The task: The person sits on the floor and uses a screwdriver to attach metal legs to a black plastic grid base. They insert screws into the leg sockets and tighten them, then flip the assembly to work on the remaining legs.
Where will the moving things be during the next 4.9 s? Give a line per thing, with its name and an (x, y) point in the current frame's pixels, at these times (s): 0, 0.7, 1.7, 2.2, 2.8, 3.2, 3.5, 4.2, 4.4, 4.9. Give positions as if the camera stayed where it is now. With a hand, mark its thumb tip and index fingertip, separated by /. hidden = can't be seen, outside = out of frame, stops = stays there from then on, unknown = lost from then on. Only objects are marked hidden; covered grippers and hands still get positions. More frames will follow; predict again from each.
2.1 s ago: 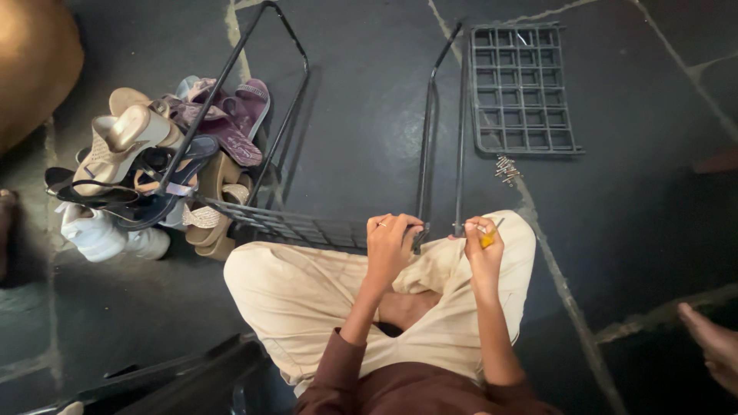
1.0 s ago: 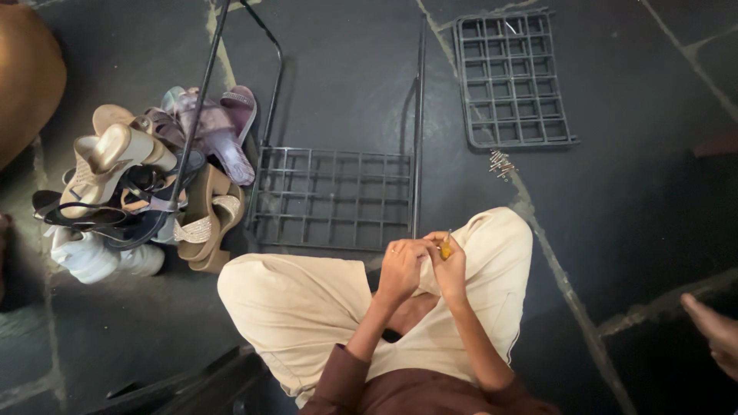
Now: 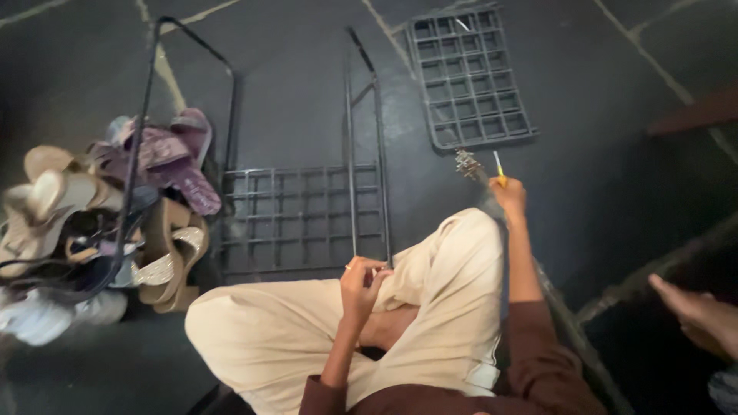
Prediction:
yellow-handled screwdriver: (500, 174) (467, 169) (514, 189) (498, 175) (412, 230) (414, 220) (432, 206) (522, 104) (528, 106) (542, 113)
black U-shaped metal leg frame: (366, 148) (361, 140) (365, 153) (367, 147) (363, 150) (377, 146) (386, 145) (469, 60) (480, 45) (463, 60)
left hand: (392, 269)/(382, 267) (399, 269)/(389, 267) (394, 270)/(401, 262) (394, 269)/(406, 261) (402, 276)/(415, 268) (404, 281)/(410, 276) (331, 258)/(337, 253) (316, 253)/(318, 247) (318, 254)/(319, 247) (299, 263)/(298, 257)
right hand: (487, 173)/(491, 173) (456, 171)/(455, 171) (486, 191)/(489, 191) (478, 182)/(482, 181) (396, 231)/(394, 221) (398, 223)/(398, 210) (413, 207)/(413, 198) (505, 86)/(503, 99) (509, 89)/(510, 105) (526, 101)/(531, 105)

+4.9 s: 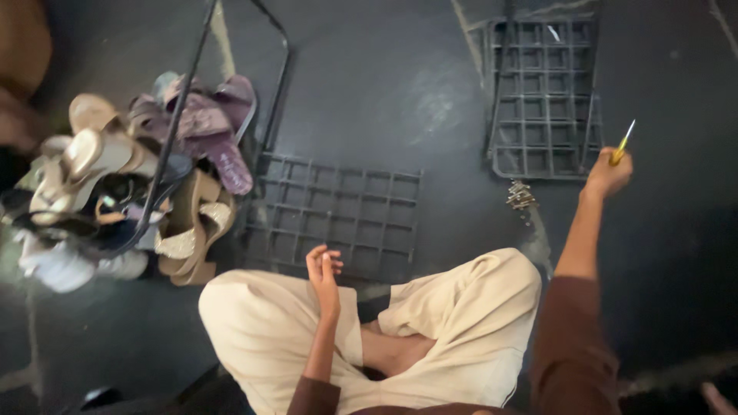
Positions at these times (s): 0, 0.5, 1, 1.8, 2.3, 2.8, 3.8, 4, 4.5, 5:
yellow-handled screwdriver: (622, 148) (435, 208) (426, 223) (484, 230) (530, 260) (537, 257) (568, 269) (564, 273) (543, 276) (524, 285)
black U-shaped metal leg frame: (547, 75) (511, 90) stops
black plastic grid shelf with attached leg frame: (334, 217) (334, 217) (335, 203) (364, 179) (390, 214) (389, 215) (444, 163) (450, 164) (430, 179) (445, 202)
left hand: (325, 255)/(324, 248) (254, 219)/(218, 226) (250, 224)/(245, 233) (282, 224)/(262, 212) (314, 274)/(304, 262) (301, 294)/(287, 274) (277, 309)/(240, 284) (293, 288)/(252, 260) (286, 262)/(257, 237) (302, 302)/(273, 282)
right hand: (605, 131)/(610, 136) (423, 206)/(427, 207) (408, 217)/(414, 223) (461, 225)/(469, 206) (508, 246)/(509, 235) (518, 254)/(516, 243) (556, 266)/(555, 244) (553, 270)/(552, 248) (533, 269)/(530, 254) (505, 285)/(511, 281)

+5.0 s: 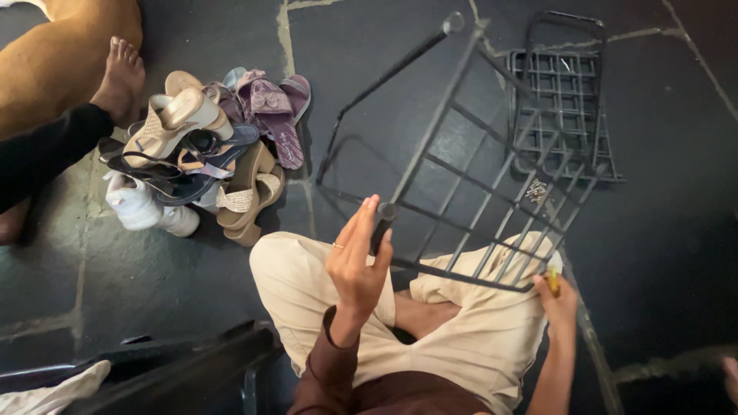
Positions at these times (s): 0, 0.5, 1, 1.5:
yellow-handled screwdriver: (553, 278) (490, 277) (409, 246) (411, 252)
right hand: (535, 276)/(540, 274) (479, 257)/(469, 246) (394, 222)/(399, 208) (392, 220)/(402, 216)

